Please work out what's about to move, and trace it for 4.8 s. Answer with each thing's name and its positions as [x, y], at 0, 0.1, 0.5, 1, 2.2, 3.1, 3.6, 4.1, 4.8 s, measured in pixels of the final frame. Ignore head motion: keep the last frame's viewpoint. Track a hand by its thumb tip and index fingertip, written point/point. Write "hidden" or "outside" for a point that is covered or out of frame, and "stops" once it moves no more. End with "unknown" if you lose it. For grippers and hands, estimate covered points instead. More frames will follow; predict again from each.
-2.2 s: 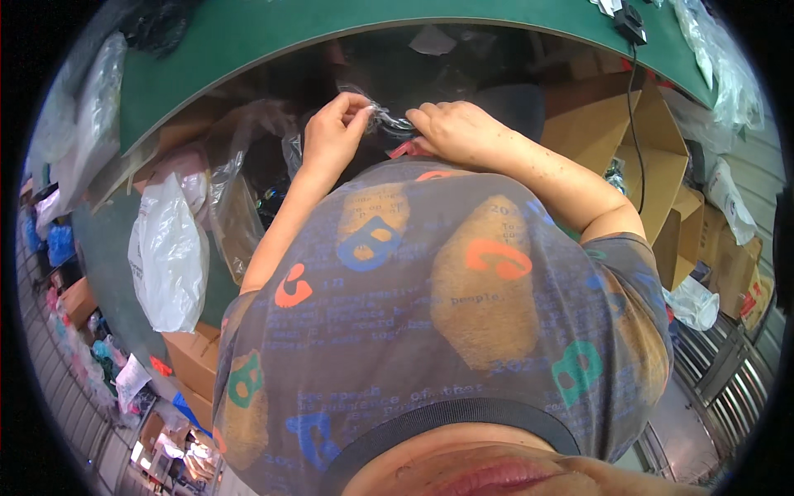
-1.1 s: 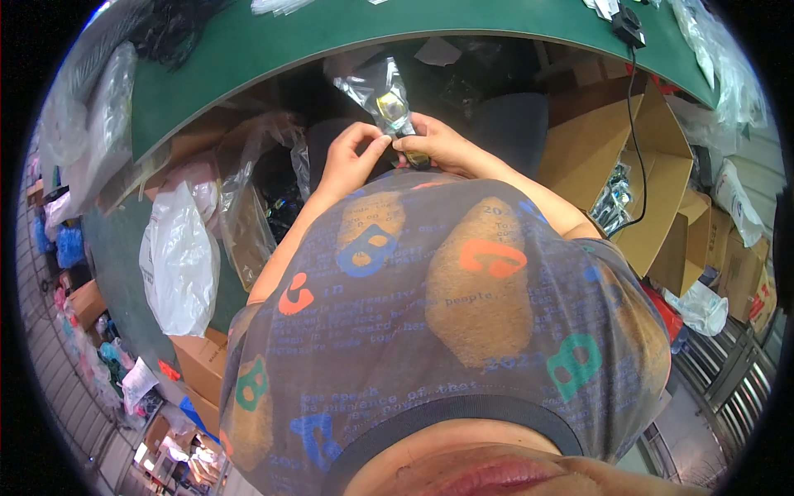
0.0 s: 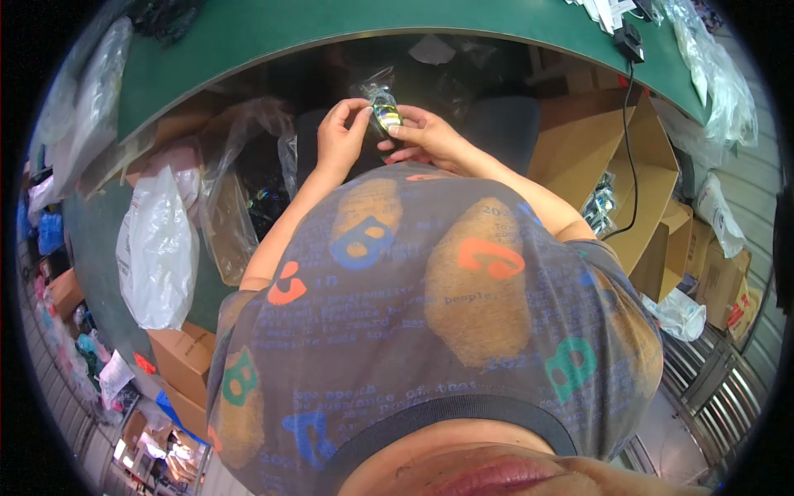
swim goggles in clear plastic bag: [385, 112] [384, 111] [386, 110] [396, 111] [403, 143] [400, 136] [408, 137] [415, 134] [429, 136]
left hand: [367, 112]/[367, 108] [369, 114]/[367, 108] [384, 129]/[386, 124] [386, 126]/[379, 121] [403, 128]/[400, 123] [384, 111]/[383, 107] [414, 144]/[411, 129] [401, 122]/[396, 115] [422, 138]/[422, 135]
right hand: [391, 131]/[387, 116] [389, 126]/[383, 112] [392, 117]/[392, 108] [407, 123]/[415, 122] [406, 118]/[395, 132] [415, 114]/[404, 130] [418, 114]/[401, 129] [422, 109]/[408, 127] [433, 110]/[412, 126]

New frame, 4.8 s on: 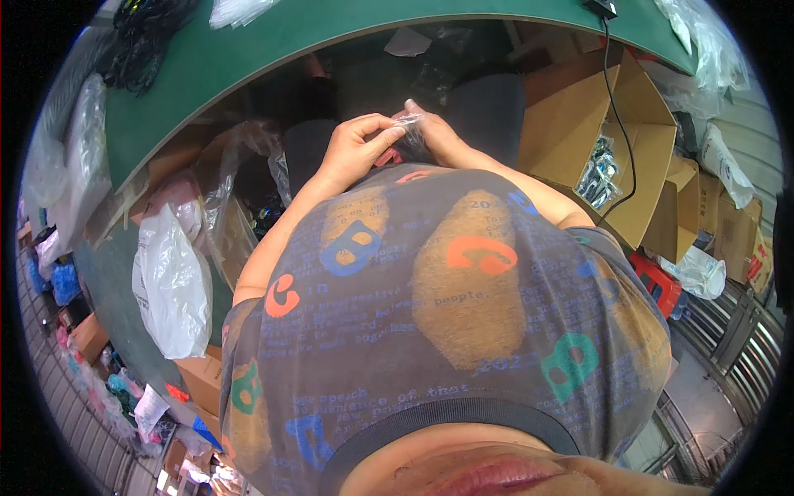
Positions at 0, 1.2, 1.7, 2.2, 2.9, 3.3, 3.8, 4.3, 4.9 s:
swim goggles in clear plastic bag: [408, 131] [404, 117] [403, 116] [402, 115] [399, 115] [395, 119] [396, 121] [391, 115] [401, 119]
left hand: [399, 137]/[400, 132] [400, 132]/[377, 84] [402, 131]/[375, 80] [402, 128]/[373, 81] [403, 127]/[374, 81] [405, 126]/[376, 80] [410, 126]/[382, 79] [408, 123]/[395, 89] [411, 127]/[407, 113]
right hand: [408, 104]/[392, 124] [423, 104]/[413, 106] [421, 101]/[414, 103] [418, 100]/[413, 104] [408, 105]/[404, 106] [405, 109]/[403, 108] [404, 110]/[403, 108] [399, 108]/[396, 108] [417, 113]/[411, 105]

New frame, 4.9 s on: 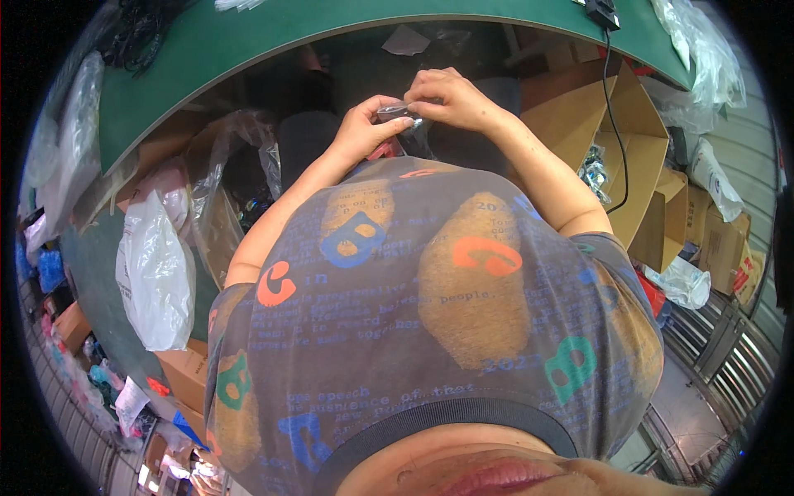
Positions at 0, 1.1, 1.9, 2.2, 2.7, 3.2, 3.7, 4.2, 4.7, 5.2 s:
swim goggles in clear plastic bag: [398, 115] [385, 116] [396, 119] [402, 123] [513, 101] [645, 196] hidden hidden hidden hidden
black swim goggles with mirrored lenses: hidden hidden hidden hidden hidden [153, 8] hidden [311, 103] [280, 110] [198, 106]
left hand: [409, 123]/[406, 109] [401, 121]/[399, 110] [403, 126]/[395, 103] [389, 124]/[387, 118] [331, 86]/[328, 84] outside unknown
right hand: [417, 109]/[411, 101] [394, 112]/[390, 108] [410, 111]/[408, 102] [409, 123]/[407, 116] [581, 90]/[575, 79] [702, 181]/[707, 173] [618, 76]/[621, 44] [363, 70]/[355, 58] outside outside

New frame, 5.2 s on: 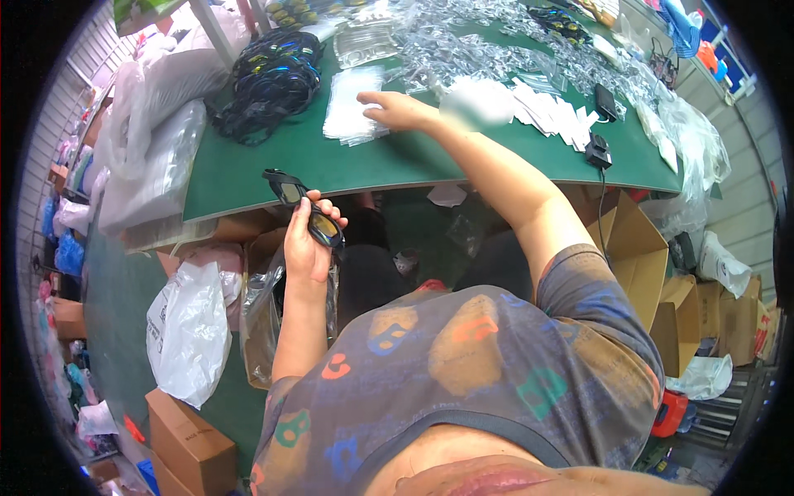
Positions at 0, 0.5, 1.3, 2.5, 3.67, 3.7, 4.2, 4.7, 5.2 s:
black swim goggles with mirrored lenses: [306, 211] [338, 243] [365, 239] [371, 242] [389, 229] [389, 229] [353, 227] [403, 241] [403, 247]
clear molded plastic goggle insert: hidden hidden [448, 103] [426, 104] [407, 258] [407, 259] [422, 254] [403, 250] [403, 254]
white paper strip: hidden hidden hidden hidden hidden hidden hidden [495, 114] [458, 128]
left hand: [307, 201]/[323, 196] [336, 234]/[348, 229] [364, 230]/[378, 228] [371, 234]/[382, 233] [389, 226]/[396, 215] [390, 226]/[394, 213] [341, 233]/[338, 213] [405, 241]/[407, 247] [404, 246]/[411, 238]
right hand: [365, 115]/[359, 99] [319, 101]/[317, 95] [461, 98]/[463, 97] [419, 93]/[429, 96] [390, 211]/[386, 183] [390, 213]/[386, 184] [423, 235]/[420, 244] [493, 118]/[497, 112] [475, 87]/[484, 81]

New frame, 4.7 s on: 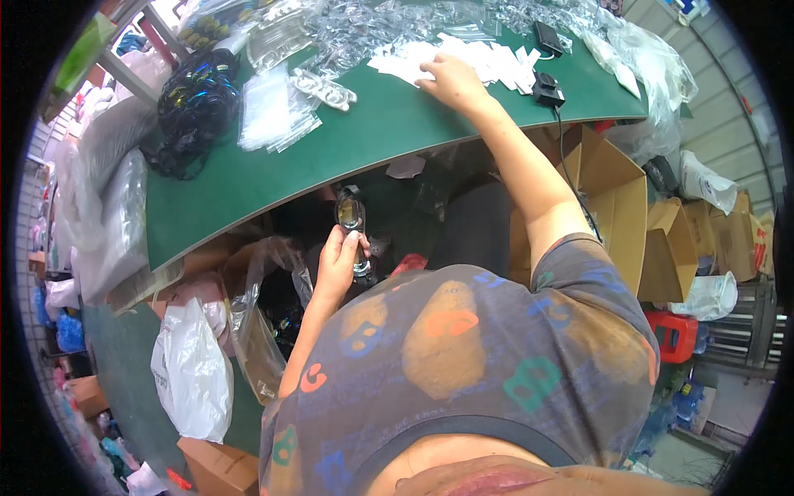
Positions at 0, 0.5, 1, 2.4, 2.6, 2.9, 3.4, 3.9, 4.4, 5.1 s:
black swim goggles with mirrored lenses: [354, 233] [356, 239] [365, 234] [372, 243] [370, 245] [370, 244] [370, 242] [368, 247] [377, 237] [369, 242]
clear molded plastic goggle insert: [356, 242] [359, 245] [367, 240] [372, 244] [370, 246] [370, 244] [370, 242] [369, 246] [378, 237] [370, 242]
small clear plastic packet: hidden [408, 40] [367, 240] [375, 246] [374, 249] [374, 247] [374, 247] [373, 247] [382, 237] [374, 242]
white paper strip: [416, 77] [380, 102] [380, 102] [382, 107] [380, 103] [382, 101] [388, 97] [377, 107] stops
white paper strip: hidden hidden hidden hidden hidden hidden hidden [380, 72] [421, 69] [436, 96]
white paper strip: hidden hidden hidden hidden hidden hidden hidden [361, 95] [383, 95] [364, 128]
left hand: [355, 233]/[360, 238] [356, 238]/[362, 227] [359, 230]/[371, 227] [377, 254]/[378, 236] [376, 255]/[376, 237] [375, 255]/[377, 241] [376, 253]/[377, 238] [375, 255]/[377, 240] [383, 246]/[387, 228] [375, 250]/[377, 231]
right hand: [417, 82]/[421, 74] [394, 54]/[403, 46] [379, 247]/[381, 239] [372, 97]/[378, 76] [371, 97]/[371, 80] [371, 91]/[371, 75] [380, 87]/[383, 76] [377, 89]/[368, 60] [421, 66]/[403, 57] [447, 101]/[441, 93]

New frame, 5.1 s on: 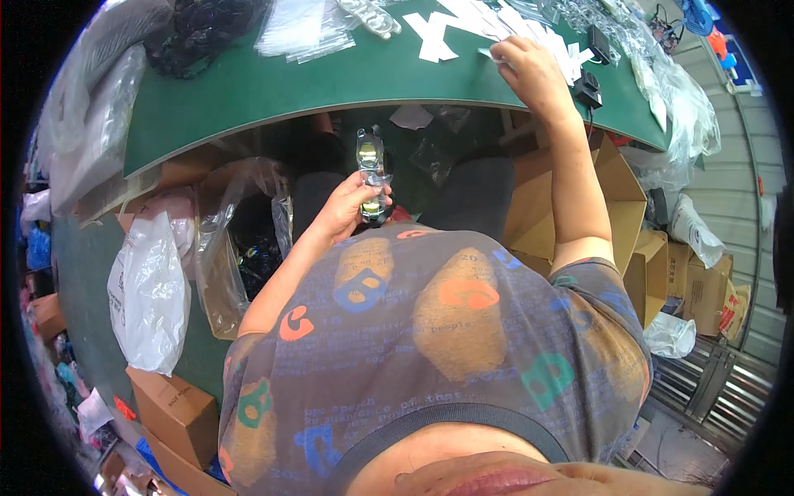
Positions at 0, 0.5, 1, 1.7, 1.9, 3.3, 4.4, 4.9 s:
black swim goggles with mirrored lenses: [372, 180] [369, 175] [364, 168] [355, 170] [355, 169] [348, 169] [369, 156] [381, 152]
clear molded plastic goggle insert: [372, 180] hidden hidden hidden hidden hidden [372, 162] [385, 159]
white paper strip: [494, 56] [362, 153] [358, 143] [352, 151] [349, 149] [347, 158] [367, 147] [379, 150]
left hand: [377, 190]/[382, 170] [369, 177]/[378, 164] [361, 163]/[374, 151] [346, 163]/[367, 158] [350, 169]/[367, 158] [352, 174]/[358, 155] [370, 168]/[382, 159] [366, 154]/[393, 157]
right hand: [502, 64]/[500, 55] [388, 186]/[376, 174] [390, 179]/[364, 142] [377, 182]/[363, 174] [376, 181]/[363, 175] [360, 187]/[352, 165] [376, 97]/[375, 75] [370, 90]/[363, 68]

